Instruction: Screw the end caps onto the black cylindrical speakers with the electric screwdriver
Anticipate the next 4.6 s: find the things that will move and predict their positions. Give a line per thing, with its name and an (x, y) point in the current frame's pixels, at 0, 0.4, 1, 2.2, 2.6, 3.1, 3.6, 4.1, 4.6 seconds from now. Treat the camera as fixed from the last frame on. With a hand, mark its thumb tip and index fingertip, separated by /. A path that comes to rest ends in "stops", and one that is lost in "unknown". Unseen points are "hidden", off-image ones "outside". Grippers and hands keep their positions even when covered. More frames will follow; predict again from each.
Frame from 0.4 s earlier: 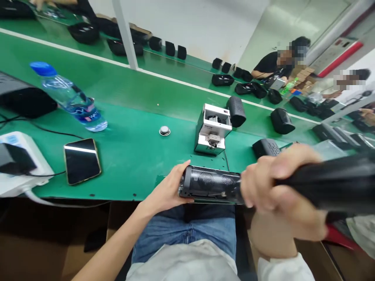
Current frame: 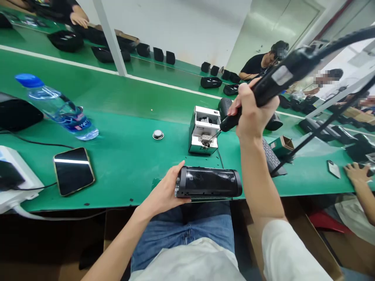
black electric screwdriver: (267, 88) (256, 89) (258, 87) (315, 93) (251, 87) (314, 107) (342, 208) (281, 183) (266, 180)
right hand: (244, 72)/(244, 94) (237, 77)/(236, 92) (248, 74)/(239, 93) (303, 66)/(304, 76) (228, 78)/(233, 94) (275, 96)/(284, 104) outside (255, 177)/(271, 177) (260, 178)/(270, 175)

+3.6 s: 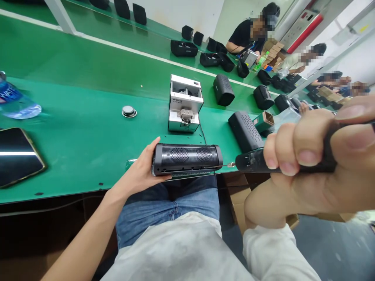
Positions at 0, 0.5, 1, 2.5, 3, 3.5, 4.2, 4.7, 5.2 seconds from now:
black electric screwdriver: (313, 150) (251, 140) (237, 142) (229, 32) (232, 28) (215, 18) (225, 31) (239, 35) (223, 33)

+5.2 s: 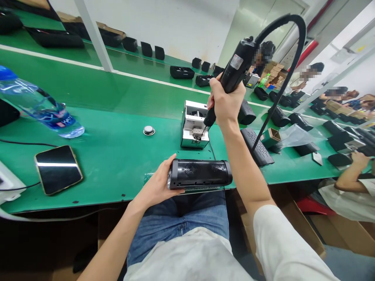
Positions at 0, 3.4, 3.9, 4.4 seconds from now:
black electric screwdriver: (231, 78) (283, 170) outside (260, 188)
black cylindrical speaker: (200, 174) hidden hidden (143, 100)
right hand: (211, 70)/(215, 86) (250, 172)/(259, 169) outside (265, 178)/(259, 179)

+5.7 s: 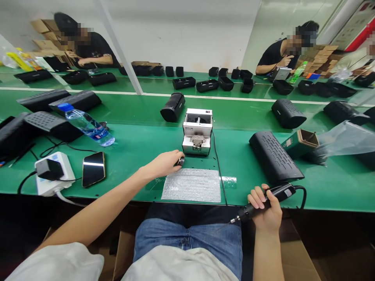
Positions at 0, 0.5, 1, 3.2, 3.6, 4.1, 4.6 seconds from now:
black electric screwdriver: (265, 203) (267, 203) (267, 204) (261, 201) (289, 207) (286, 199) (286, 198)
small round silver speaker driver: (180, 161) (187, 169) (210, 166) hidden (174, 139) stops
left hand: (179, 165)/(182, 161) (186, 173)/(187, 168) (207, 172)/(209, 163) unknown
right hand: (266, 191)/(265, 189) (267, 192)/(264, 190) (267, 192)/(264, 192) (265, 185)/(262, 187) (288, 189)/(289, 190) (290, 179)/(283, 178) (288, 179)/(285, 180)

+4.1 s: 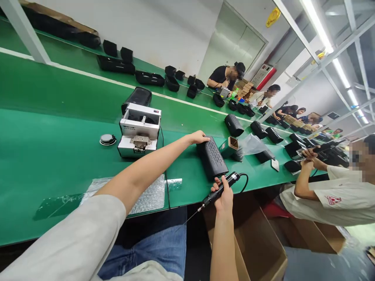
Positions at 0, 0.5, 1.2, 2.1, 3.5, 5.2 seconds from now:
black electric screwdriver: (220, 191) (220, 191) (209, 209) (184, 200) (187, 140) hidden
black cylindrical speaker: (212, 158) (213, 158) (168, 193) (132, 206) (137, 196) (131, 201)
left hand: (210, 140)/(207, 140) (211, 141)/(208, 140) (132, 203)/(140, 160) (87, 236)/(91, 185) (102, 219)/(97, 171) (104, 234)/(103, 176)
right hand: (223, 175)/(219, 175) (222, 176)/(220, 176) (192, 207)/(201, 185) (162, 217)/(174, 184) (158, 102)/(186, 107) outside

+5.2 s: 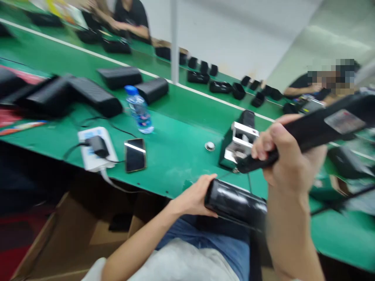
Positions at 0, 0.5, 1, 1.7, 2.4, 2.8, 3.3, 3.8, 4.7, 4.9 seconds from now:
black electric screwdriver: (308, 133) (279, 147) (261, 156) (334, 131) (314, 124) (332, 144) (330, 144) (283, 165) (329, 164) (366, 142)
black cylindrical speaker: (239, 206) (219, 189) (232, 198) (238, 203) (238, 202) (238, 203) (238, 204) (241, 205) (237, 203) (237, 203)
left hand: (219, 221)/(220, 176) (220, 215)/(221, 186) (219, 225)/(220, 181) (215, 211)/(219, 175) (215, 211)/(220, 175) (215, 212)/(220, 176) (215, 213)/(220, 176) (219, 222)/(221, 180) (213, 210)/(219, 177) (214, 210)/(218, 176)

